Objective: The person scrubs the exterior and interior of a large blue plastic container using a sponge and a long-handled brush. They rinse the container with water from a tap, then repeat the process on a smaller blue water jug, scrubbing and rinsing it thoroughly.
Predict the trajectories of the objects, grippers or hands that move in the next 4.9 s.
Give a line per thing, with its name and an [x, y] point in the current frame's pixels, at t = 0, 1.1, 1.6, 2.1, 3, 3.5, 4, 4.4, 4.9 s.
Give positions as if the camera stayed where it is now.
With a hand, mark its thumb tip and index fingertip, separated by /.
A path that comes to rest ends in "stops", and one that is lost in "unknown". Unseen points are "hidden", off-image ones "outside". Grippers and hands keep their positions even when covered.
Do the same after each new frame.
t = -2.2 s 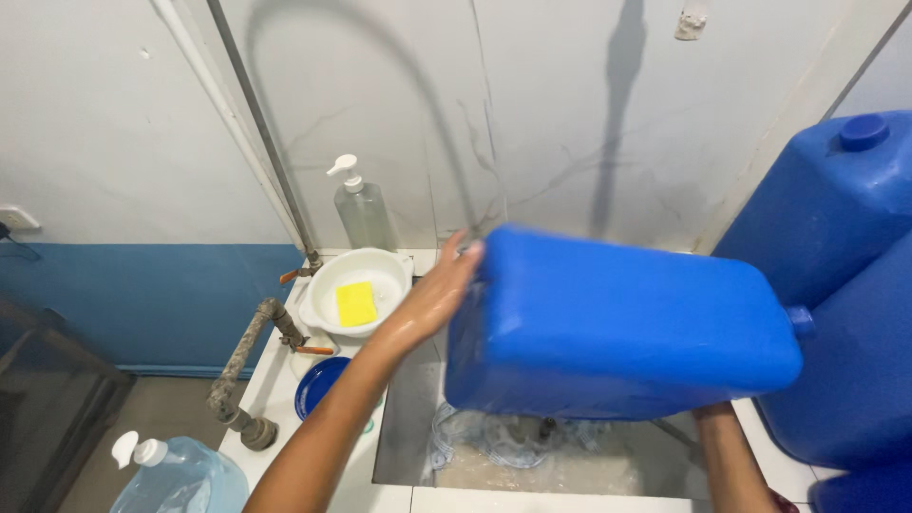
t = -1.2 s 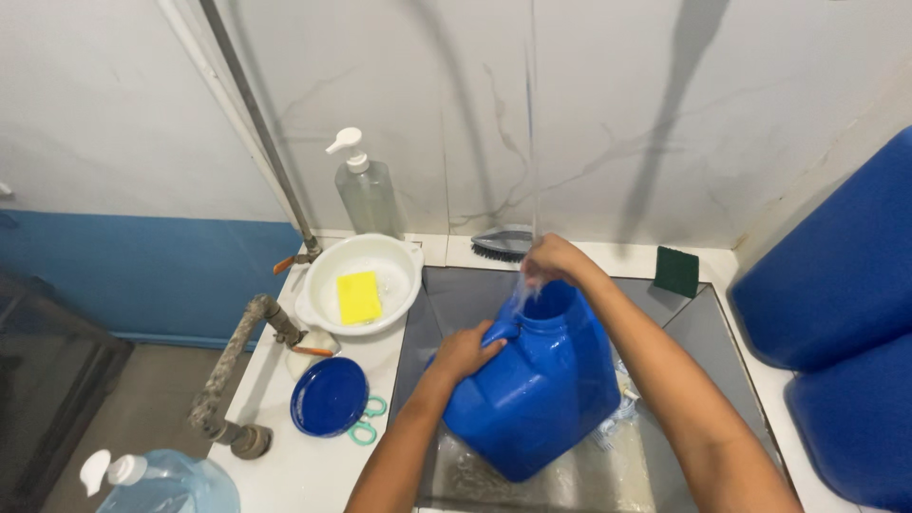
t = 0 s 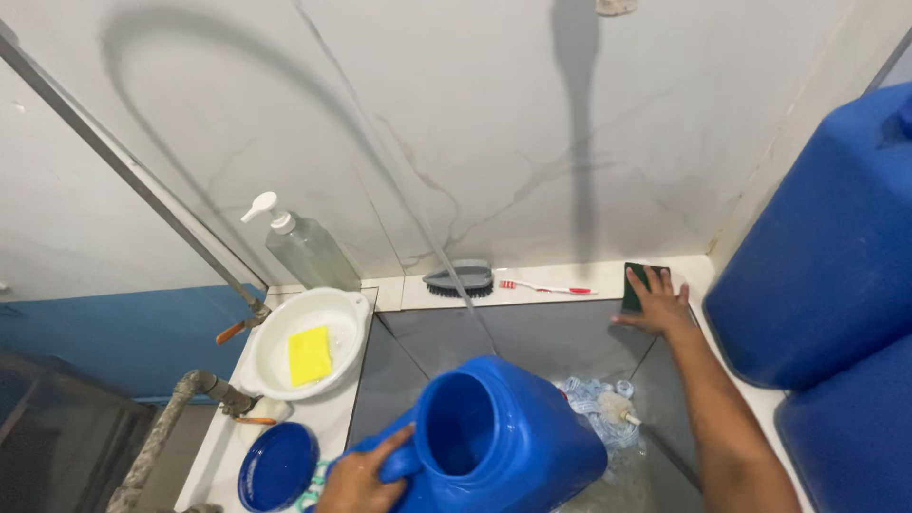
large blue plastic jerrycan: [492, 445] [380, 436] [401, 416] [448, 452] [474, 445] [505, 427] [498, 412] [450, 411] [393, 400]
dark green scouring pad: [646, 286] hidden [535, 473] [635, 287] stops
left hand: [398, 483]/[410, 423] [285, 461]/[291, 411] [293, 438]/[301, 400] [298, 481]/[320, 433] [406, 457]/[400, 414] [483, 383]/[468, 357] [473, 362]/[480, 370] [398, 425]/[420, 432] [269, 506]/[315, 492]
right hand: [622, 302]/[632, 269] [523, 362]/[498, 378] [541, 392]/[534, 405] [568, 342]/[551, 326] [466, 301]/[469, 297] [464, 295]/[460, 302] [482, 371]/[456, 336] [422, 325]/[414, 275] [415, 238]/[423, 213]

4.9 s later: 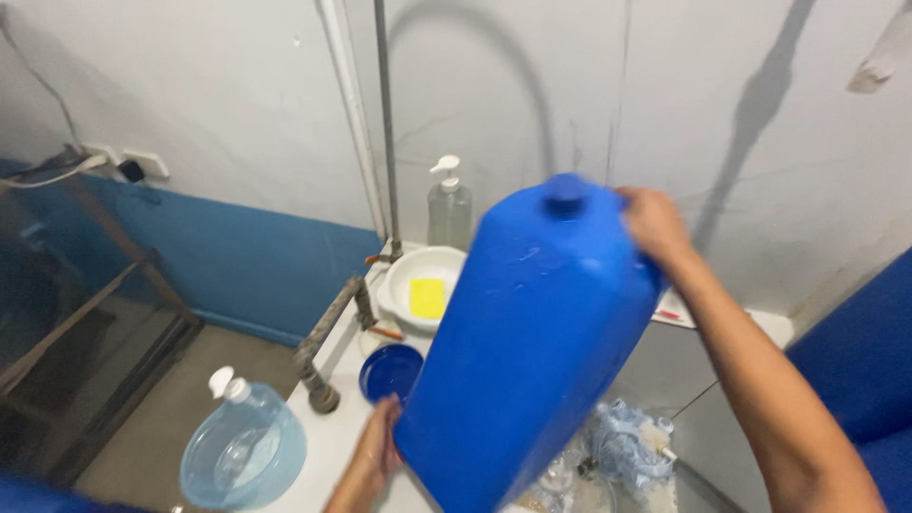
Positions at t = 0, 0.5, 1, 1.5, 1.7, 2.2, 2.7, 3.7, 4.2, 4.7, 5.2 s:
large blue plastic jerrycan: [527, 342] [681, 371] [754, 390] [766, 401] [764, 401] [774, 357] [748, 325] [678, 461] [658, 485] stops
large dark blue screw lid: [390, 373] [390, 373] [390, 373] [390, 373] [390, 373] [390, 373] [390, 373] [413, 357] [547, 334] [572, 339] [568, 319]
orange valve lever: [386, 333] [401, 324] [365, 289] [367, 284] [370, 288] [392, 326] stops
left hand: [394, 391]/[419, 399] [401, 293]/[405, 293] [359, 275]/[364, 282] [378, 284]/[363, 276] [381, 291]/[367, 281] [418, 290]/[405, 289] [469, 302]/[476, 309] [419, 393]/[425, 386] [542, 322]/[542, 330] [569, 312]/[573, 315] [575, 315]/[576, 316]
right hand: [600, 218]/[606, 202] [652, 316]/[642, 305] [633, 389]/[620, 376] [639, 391]/[627, 377] [642, 389]/[630, 376] [659, 382]/[648, 370] [678, 389]/[667, 378] [717, 447]/[726, 438] [631, 328]/[624, 320] [584, 287]/[581, 290] [587, 278]/[581, 283]

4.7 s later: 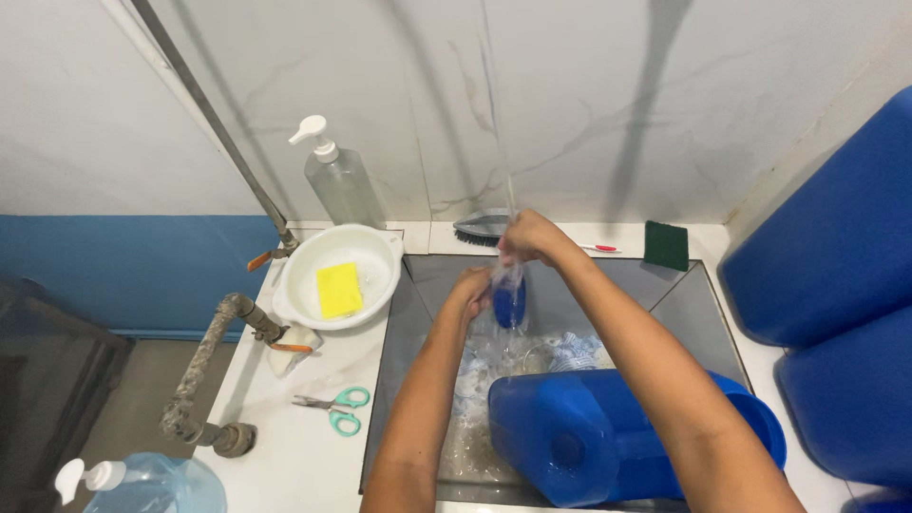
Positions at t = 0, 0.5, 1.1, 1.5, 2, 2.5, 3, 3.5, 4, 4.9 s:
large blue plastic jerrycan: [620, 435] [620, 435] [620, 435] [620, 435] [620, 435] [620, 435] [620, 435] [596, 402] [539, 384] [540, 396]
large dark blue screw lid: [509, 296] [499, 278] [486, 277] [512, 265] [512, 253] [508, 249] [560, 253] [687, 347] [603, 319] [583, 327]
left hand: [500, 268]/[505, 270] [505, 271]/[508, 271] [494, 301]/[498, 294] [507, 281]/[503, 265] [371, 249]/[334, 231] [314, 255]/[275, 252] [552, 376]/[536, 371] [593, 397]/[583, 369] [548, 378]/[531, 360] [541, 389]/[521, 376]
right hand: [505, 242]/[502, 246] [505, 231]/[500, 238] [499, 231]/[498, 240] [503, 248]/[496, 244] [525, 294]/[510, 276] [513, 292]/[503, 277] [577, 243]/[577, 232] [714, 312]/[702, 307] [554, 320]/[562, 282] [605, 290]/[601, 280]

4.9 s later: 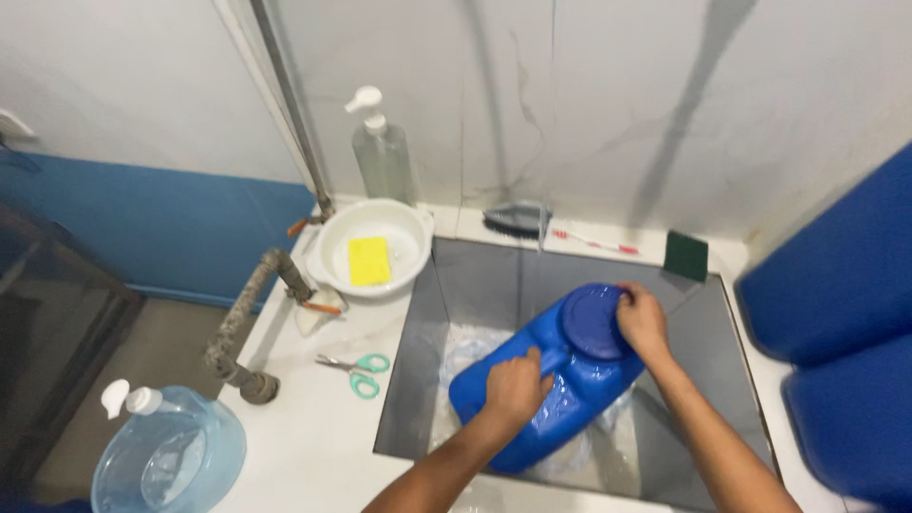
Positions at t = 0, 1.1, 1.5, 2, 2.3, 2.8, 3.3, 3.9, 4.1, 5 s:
large blue plastic jerrycan: [549, 382] [556, 362] [526, 393] outside hidden outside outside outside stops
large dark blue screw lid: [597, 321] [605, 322] [578, 342] outside hidden outside outside outside outside hidden
left hand: [550, 376]/[531, 361] [546, 341]/[541, 318] [489, 375]/[483, 351] outside unknown
right hand: [621, 288]/[618, 278] [533, 227]/[532, 233] [644, 246]/[630, 250] [598, 352]/[590, 346] [556, 398]/[547, 390] outside outside outside outside [283, 406]/[271, 397]

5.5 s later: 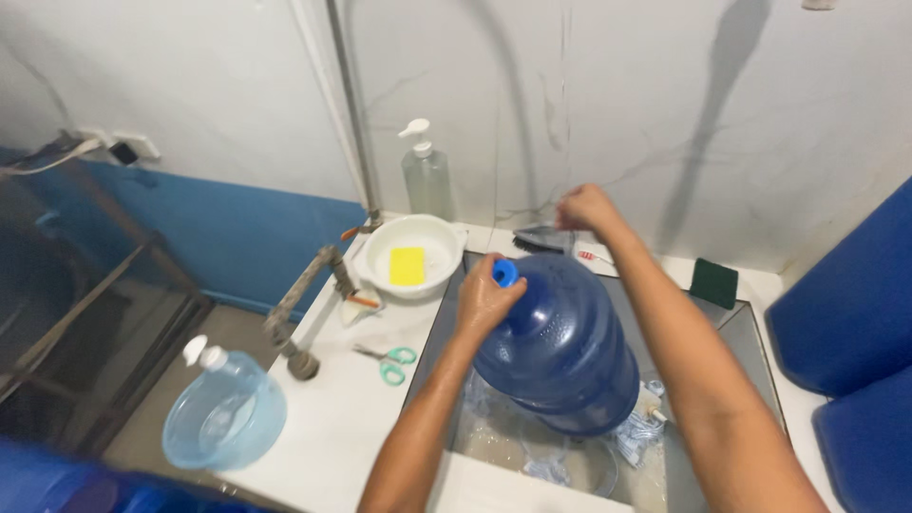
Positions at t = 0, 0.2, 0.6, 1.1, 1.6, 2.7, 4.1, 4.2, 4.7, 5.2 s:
scissors with mint green handles: [386, 361] [386, 361] [386, 361] [387, 357] [579, 358] [571, 378] [367, 402] stops
round translucent blue water jug: [556, 345] [564, 344] [551, 370] [545, 380] [566, 397] [571, 398] [526, 408] stops
small light blue jug cap: [503, 272] [536, 255] [525, 281] [501, 340] [552, 363] [553, 378] [364, 361] stops
white plastic basin: [412, 256] [412, 256] [412, 256] [412, 256] [412, 256] [412, 256] [427, 262] [453, 265] [555, 274] [540, 281]
yellow and green sponge: [408, 266] [408, 266] [408, 266] [408, 266] [408, 266] [408, 266] [435, 273] [461, 284] [560, 276] [532, 263]
left hand: [523, 279]/[500, 258] [553, 267]/[536, 247] [542, 300]/[530, 274] [511, 335]/[516, 328] [557, 326]/[567, 346] [547, 338]/[562, 358] [433, 298]/[446, 296] [457, 300]/[467, 297] [555, 311]/[552, 303] [541, 317]/[540, 313]
right hand: [565, 206]/[559, 210] [565, 230]/[560, 235] [542, 248]/[536, 253] [403, 368]/[396, 351] [578, 353]/[581, 351] [549, 371]/[569, 383] [428, 293]/[441, 264] [450, 295]/[460, 263] [555, 280]/[540, 266] [537, 258]/[534, 250]

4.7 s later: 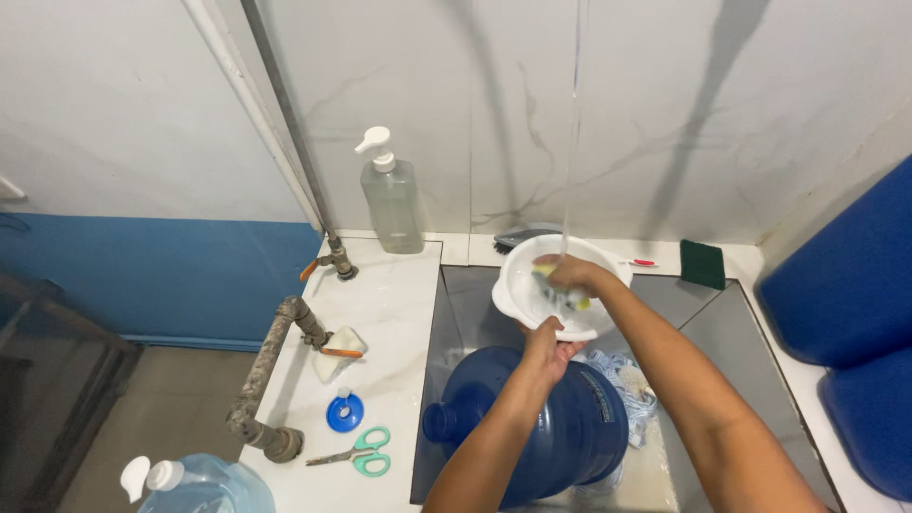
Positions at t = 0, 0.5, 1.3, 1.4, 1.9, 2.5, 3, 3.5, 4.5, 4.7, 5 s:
white plastic basin: [560, 286] [544, 296] [542, 307] [543, 307] [540, 305] [545, 308] [543, 310] [541, 308] [550, 304] [548, 305] [540, 304]
yellow and green sponge: [561, 282] [533, 276] [535, 265] [539, 256] [533, 292] [538, 264] [551, 295] [543, 285] [545, 261] [548, 262] [562, 289]
left hand: [560, 323]/[552, 310] [544, 331]/[539, 322] [541, 342]/[519, 331] [541, 341]/[522, 329] [538, 341]/[531, 329] [542, 342]/[526, 329] [540, 345]/[524, 329] [539, 344]/[525, 329] [543, 339]/[526, 323] stops
right hand: [554, 285]/[534, 269] [535, 267]/[529, 256] [544, 265]/[520, 261] [548, 255]/[523, 247] [536, 319]/[519, 296] [547, 258]/[522, 255] [535, 276]/[530, 284] [540, 281]/[528, 280] [554, 260]/[532, 258] [549, 255]/[539, 246] [542, 268]/[543, 274]

